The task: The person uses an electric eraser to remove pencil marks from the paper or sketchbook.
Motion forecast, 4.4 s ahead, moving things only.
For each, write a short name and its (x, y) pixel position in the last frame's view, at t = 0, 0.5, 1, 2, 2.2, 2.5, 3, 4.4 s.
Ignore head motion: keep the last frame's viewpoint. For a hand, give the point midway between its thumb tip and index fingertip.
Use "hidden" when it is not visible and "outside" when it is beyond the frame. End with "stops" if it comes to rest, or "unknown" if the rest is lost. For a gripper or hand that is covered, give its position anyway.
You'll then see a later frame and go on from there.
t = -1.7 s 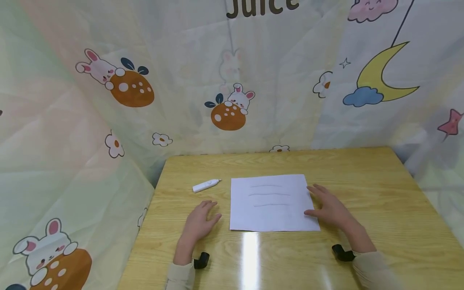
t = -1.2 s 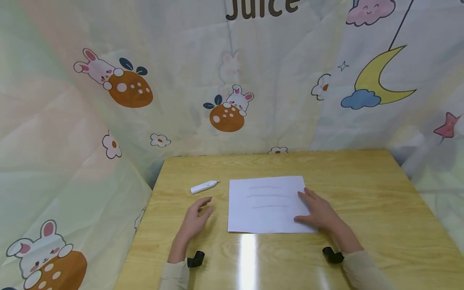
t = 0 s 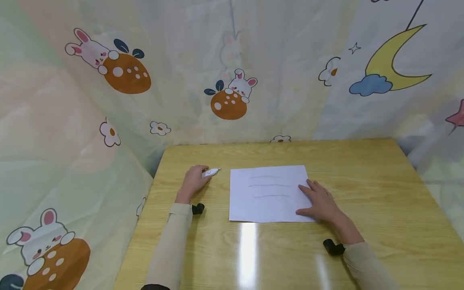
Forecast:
white electric eraser: (207, 173) (210, 173) (211, 178) (238, 177) stops
left hand: (211, 174) (215, 172) (218, 178) (243, 177) (244, 178) (242, 181) (241, 182) (245, 180)

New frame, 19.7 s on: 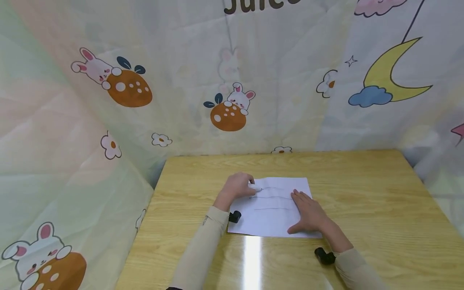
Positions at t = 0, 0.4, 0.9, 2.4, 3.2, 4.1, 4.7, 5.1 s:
left hand: (254, 190) (255, 189) (256, 188) (259, 189) (261, 189) (264, 187) stops

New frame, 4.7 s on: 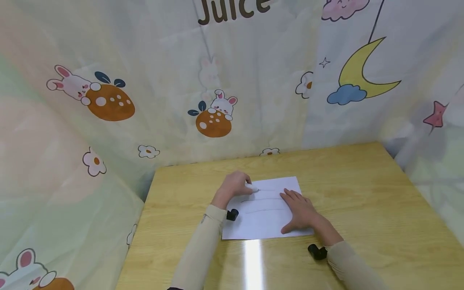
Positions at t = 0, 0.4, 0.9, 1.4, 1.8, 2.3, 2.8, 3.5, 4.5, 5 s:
white electric eraser: (249, 186) (249, 186) (250, 186) (250, 186) (253, 186) (254, 186) (258, 186) (255, 185) (260, 186) (262, 187)
left hand: (253, 189) (254, 189) (254, 189) (254, 188) (257, 189) (257, 189) (261, 188) (259, 189) (264, 190) (266, 189)

